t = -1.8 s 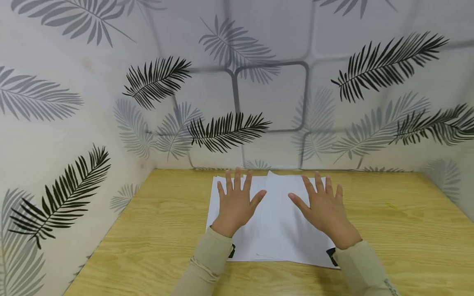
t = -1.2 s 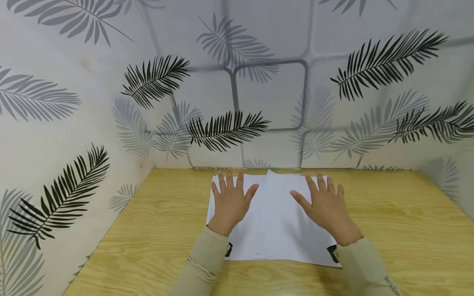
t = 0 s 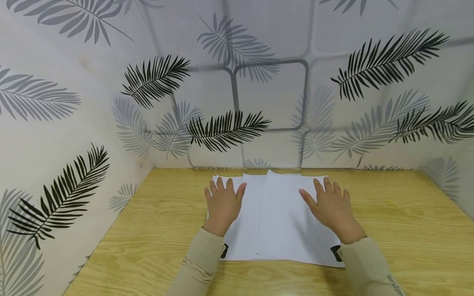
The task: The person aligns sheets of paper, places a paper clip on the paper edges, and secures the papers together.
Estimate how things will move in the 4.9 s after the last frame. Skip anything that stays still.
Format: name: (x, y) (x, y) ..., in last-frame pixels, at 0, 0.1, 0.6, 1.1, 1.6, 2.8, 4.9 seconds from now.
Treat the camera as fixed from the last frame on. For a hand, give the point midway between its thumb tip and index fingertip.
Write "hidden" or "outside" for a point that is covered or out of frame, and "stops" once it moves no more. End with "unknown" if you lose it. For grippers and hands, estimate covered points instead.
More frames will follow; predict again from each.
left hand: (239, 180) (238, 180) (236, 183) (234, 186) (233, 189) (226, 193) (217, 195)
right hand: (303, 182) (303, 182) (306, 187) (309, 189) (311, 193) (316, 203) (326, 205)

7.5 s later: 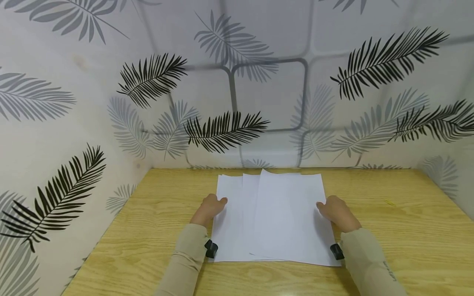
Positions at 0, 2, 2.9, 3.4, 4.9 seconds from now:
left hand: (224, 195) (239, 195) (243, 195) (242, 195) (239, 192)

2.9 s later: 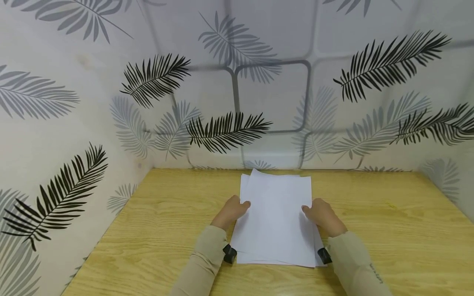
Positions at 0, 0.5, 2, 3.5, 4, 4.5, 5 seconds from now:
stack of white paper sheets: (277, 216) (277, 216) (276, 217) (281, 207) (281, 198) (284, 182) (287, 168)
left hand: (244, 196) (244, 196) (240, 192) (250, 195) (249, 189) (250, 179) (253, 173)
right hand: (304, 203) (304, 203) (304, 206) (306, 207) (305, 195) (311, 179) (315, 172)

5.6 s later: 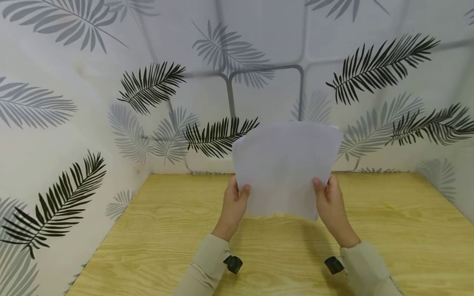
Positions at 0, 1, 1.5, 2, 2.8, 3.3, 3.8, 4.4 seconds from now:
stack of white paper sheets: (284, 173) (280, 179) (280, 180) (280, 182) (281, 182) (283, 195) (288, 214) (287, 226)
left hand: (250, 177) (248, 179) (248, 178) (247, 170) (243, 163) (241, 171) (249, 175) (250, 191)
right hand: (311, 176) (303, 178) (303, 178) (306, 171) (310, 164) (311, 164) (313, 176) (308, 187)

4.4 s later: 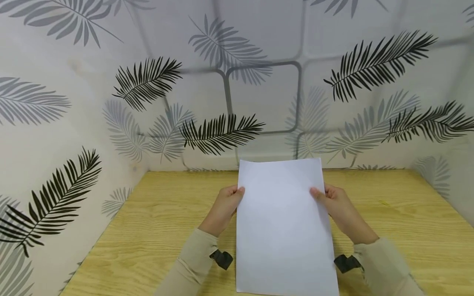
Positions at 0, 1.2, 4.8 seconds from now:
right hand: (305, 184) (309, 191) (378, 195)

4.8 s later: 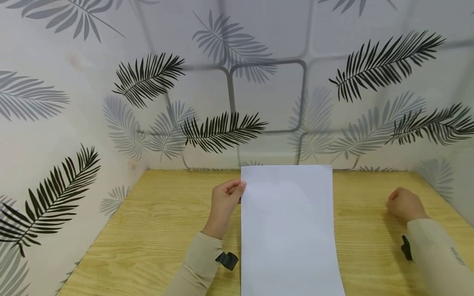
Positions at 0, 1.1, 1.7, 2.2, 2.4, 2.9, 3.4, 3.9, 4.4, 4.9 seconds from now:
stack of white paper sheets: (289, 229) (289, 231) (291, 232) (292, 233) (293, 234) (294, 235) (296, 231) (299, 232) (300, 234) (301, 236)
small yellow paper clip: hidden (359, 177) (357, 166) (350, 152) (341, 152) (316, 155) (295, 161) (282, 164) (277, 164) (275, 164)
left hand: (246, 180) (248, 180) (249, 181) (251, 181) (252, 181) (255, 182) (255, 178) (257, 178) (260, 178) (261, 180)
right hand: (381, 197) (353, 175) (352, 165) (347, 153) (338, 153) (314, 156) (295, 160) (283, 163) (279, 162) (277, 163)

